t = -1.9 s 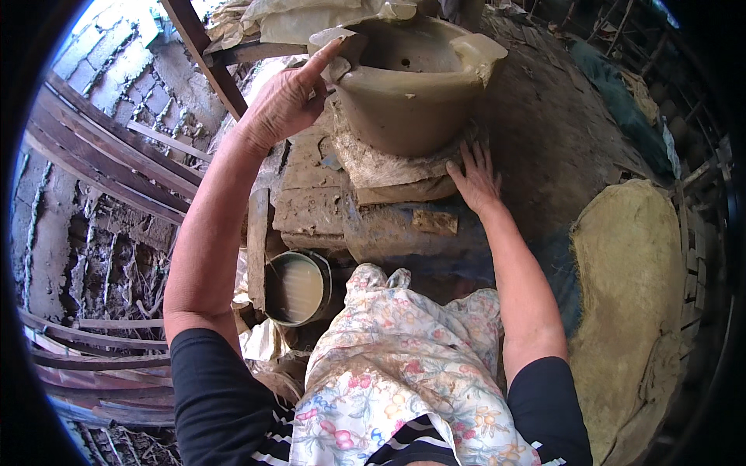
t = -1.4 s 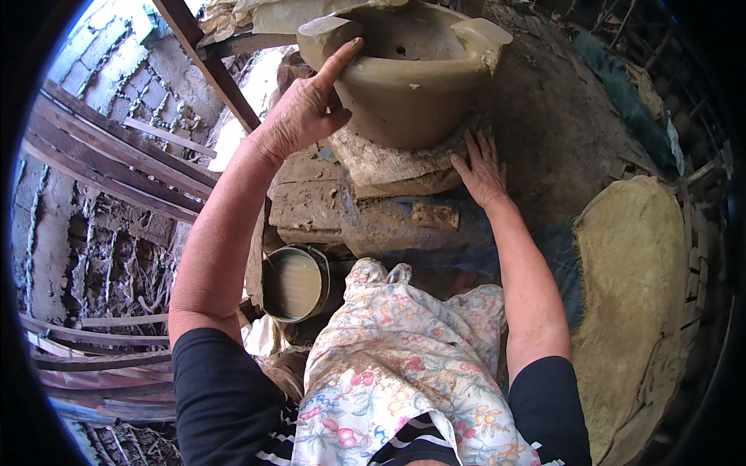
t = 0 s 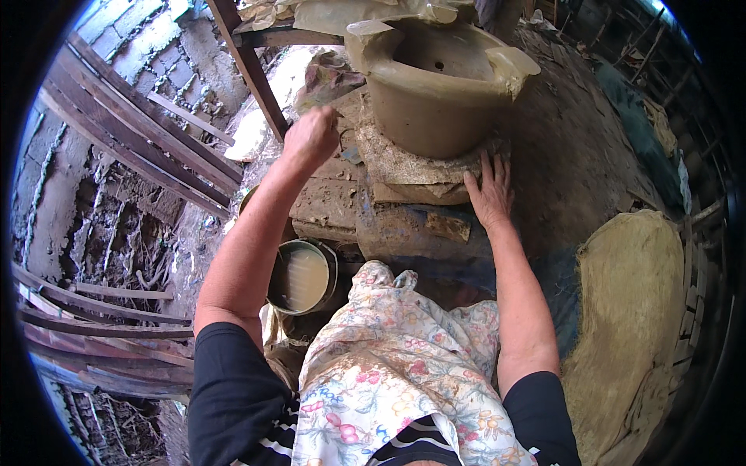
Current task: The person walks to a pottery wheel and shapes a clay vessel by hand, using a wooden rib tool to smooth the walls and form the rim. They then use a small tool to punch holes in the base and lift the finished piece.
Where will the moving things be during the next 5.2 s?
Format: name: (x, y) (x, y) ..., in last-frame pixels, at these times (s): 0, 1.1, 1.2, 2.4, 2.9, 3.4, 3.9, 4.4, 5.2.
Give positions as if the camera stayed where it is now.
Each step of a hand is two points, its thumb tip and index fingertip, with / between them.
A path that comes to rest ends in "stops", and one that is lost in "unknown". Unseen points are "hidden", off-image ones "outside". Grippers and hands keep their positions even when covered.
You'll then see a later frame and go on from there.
wet clay stove vessel: (438, 86) (454, 86) (453, 85) (448, 91) (441, 85) (436, 77) (440, 80) stops
round pottery wheel with sack-covered top: (425, 177) (425, 177) (425, 177) (423, 177) (423, 179) (442, 178) (426, 176) (425, 174) hidden
left hand: (332, 123)/(332, 119) (347, 7)/(365, 5) (348, 11)/(362, 7) (427, 55)/(401, 50) (464, 95)/(426, 68) (443, 123)/(441, 60) (418, 105)/(418, 47) (414, 94)/(418, 46) (408, 103)/(417, 45)
right hand: (464, 174)/(485, 152) (480, 174)/(495, 151) (480, 174)/(495, 151) (470, 175)/(490, 153) (460, 176)/(483, 155) (475, 160)/(492, 139) (453, 166)/(478, 152) (452, 166)/(478, 154) unknown

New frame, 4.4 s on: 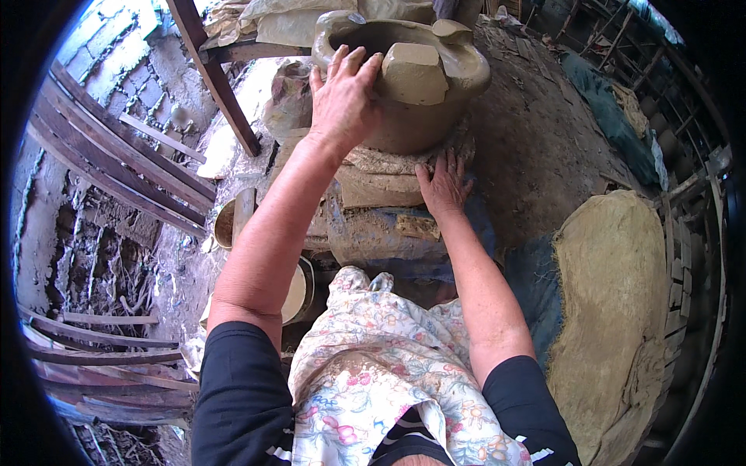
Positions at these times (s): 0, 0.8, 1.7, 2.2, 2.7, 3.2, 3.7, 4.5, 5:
left hand: (372, 100)/(374, 52) (367, 109)/(372, 51) (378, 103)/(362, 54) (357, 102)/(335, 59) (349, 85)/(342, 88) (360, 143)/(353, 145) (290, 189)/(286, 187) (367, 35)/(346, 57) (332, 44)/(338, 26)

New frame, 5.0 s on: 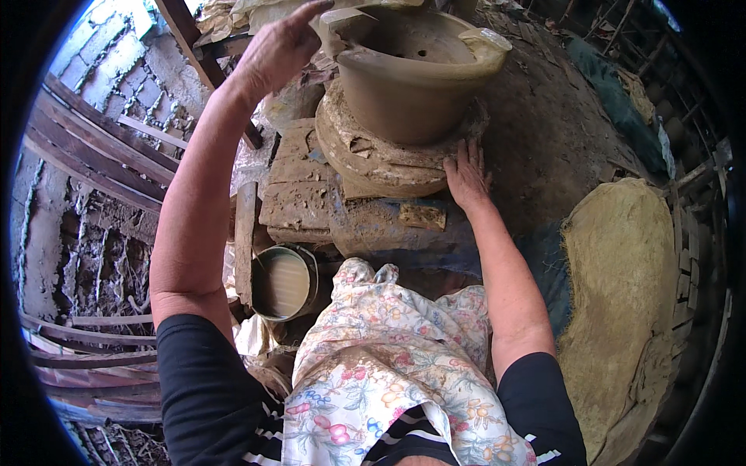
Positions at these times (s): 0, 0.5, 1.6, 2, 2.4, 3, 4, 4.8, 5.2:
left hand: (323, 32)/(329, 13) (332, 76)/(365, 28) (368, 104)/(380, 41) (365, 160)/(371, 154) (300, 145)/(290, 132) (429, 59)/(413, 20) (386, 36)/outside (381, 32)/(325, 13) (397, 40)/(379, 36)
right hand: (446, 159)/(463, 141) (464, 144)/(471, 128) (463, 149)/(470, 130) unknown

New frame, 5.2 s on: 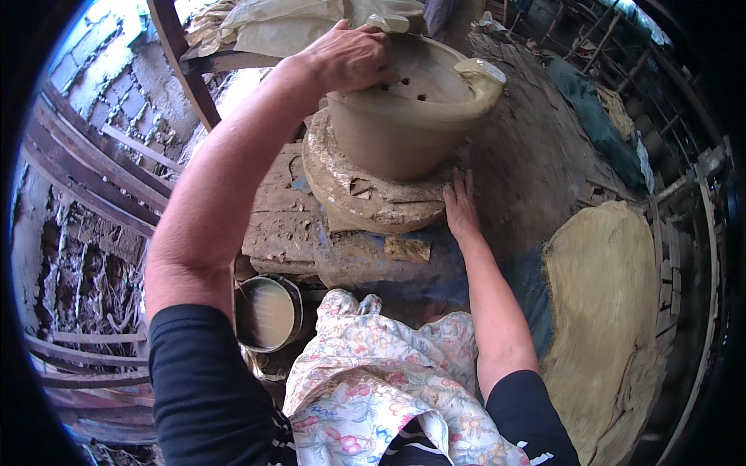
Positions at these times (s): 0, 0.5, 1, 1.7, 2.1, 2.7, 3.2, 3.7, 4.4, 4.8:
wet clay stove vessel: (408, 105) (405, 103) (406, 106) (401, 110) (399, 105) (406, 105) (396, 104) (403, 117) (393, 112) (383, 110)
round pottery wheel with sack-covered top: (379, 196) (391, 202) (396, 202) (391, 205) (385, 205) (397, 207) (404, 214) (397, 218) (391, 213) (383, 211)
left hand: (392, 73)/(373, 67) (452, 122)/(402, 105) (494, 74)/(468, 71) (474, 63)/(448, 67) (452, 132)/(429, 109) (477, 80)/(460, 70) (490, 129)/(466, 114) (486, 126)/(466, 113) (419, 32)/(395, 38) (279, 83)/(308, 74)
right hand: (446, 186)/(457, 168) (437, 190)/(451, 173) (418, 200)/(441, 181) (405, 207)/(432, 187) (403, 210)/(428, 188) (404, 224)/(416, 203) (430, 198)/(451, 172) (407, 223)/(432, 193) (445, 197)/(451, 185) (444, 193)/(456, 172)

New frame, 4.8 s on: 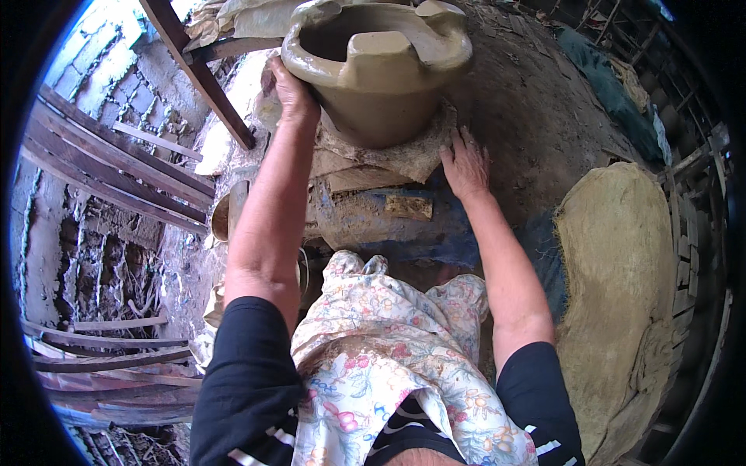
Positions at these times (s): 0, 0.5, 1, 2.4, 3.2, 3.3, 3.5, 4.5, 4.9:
round pottery wheel with sack-covered top: (373, 163) (375, 162) (385, 157) (390, 162) (395, 152) (396, 154) (392, 154) (385, 164) (384, 155)
left hand: (268, 56)/(298, 46) (296, 84)/(311, 75) (341, 126)/(331, 110) (368, 138)/(371, 125) (392, 152)/(375, 113) (393, 153)/(375, 112) (388, 153)/(368, 111) (390, 139)/(390, 123) (367, 137)/(356, 120)
right hand: (443, 149)/(455, 129) (408, 175)/(415, 160) (405, 149)/(441, 124) (409, 143)/(447, 109) (410, 142)/(441, 119) (408, 146)/(440, 122) (399, 148)/(436, 126) (397, 152)/(417, 128) (396, 162)/(414, 134)

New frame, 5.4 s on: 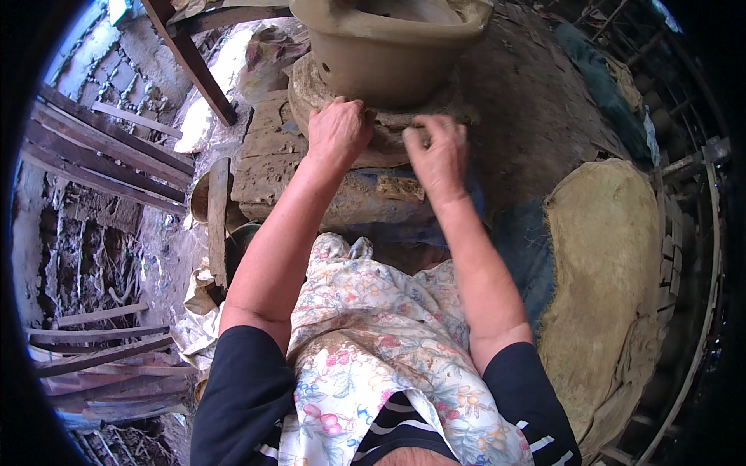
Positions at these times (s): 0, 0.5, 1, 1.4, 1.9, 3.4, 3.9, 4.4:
wet clay stove vessel: (388, 44) (393, 48) (394, 47) (395, 48) (393, 43) (405, 54) (404, 42) (396, 38)
round pottery wheel with sack-covered top: (385, 128) (346, 125) (403, 128) (400, 132) (353, 125) (358, 132) (363, 129) (365, 128)
thin stick-like tool: (231, 240) (231, 240) (231, 240) (231, 240) (231, 240) hidden (258, 233) hidden
left hand: (365, 123)/(354, 111) (405, 137)/(404, 101) (389, 137)/(389, 95) (384, 140)/(383, 91) (387, 148)/(378, 98) (260, 253)/(251, 250) (262, 240)/(259, 244) (194, 239)/(196, 240)
right hand: (408, 134)/(417, 119) (411, 133)/(449, 112) (401, 142)/(447, 113) (392, 147)/(436, 116) (387, 147)/(431, 120) (408, 145)/(443, 110) (426, 140)/(446, 113) (426, 110)/(445, 99)

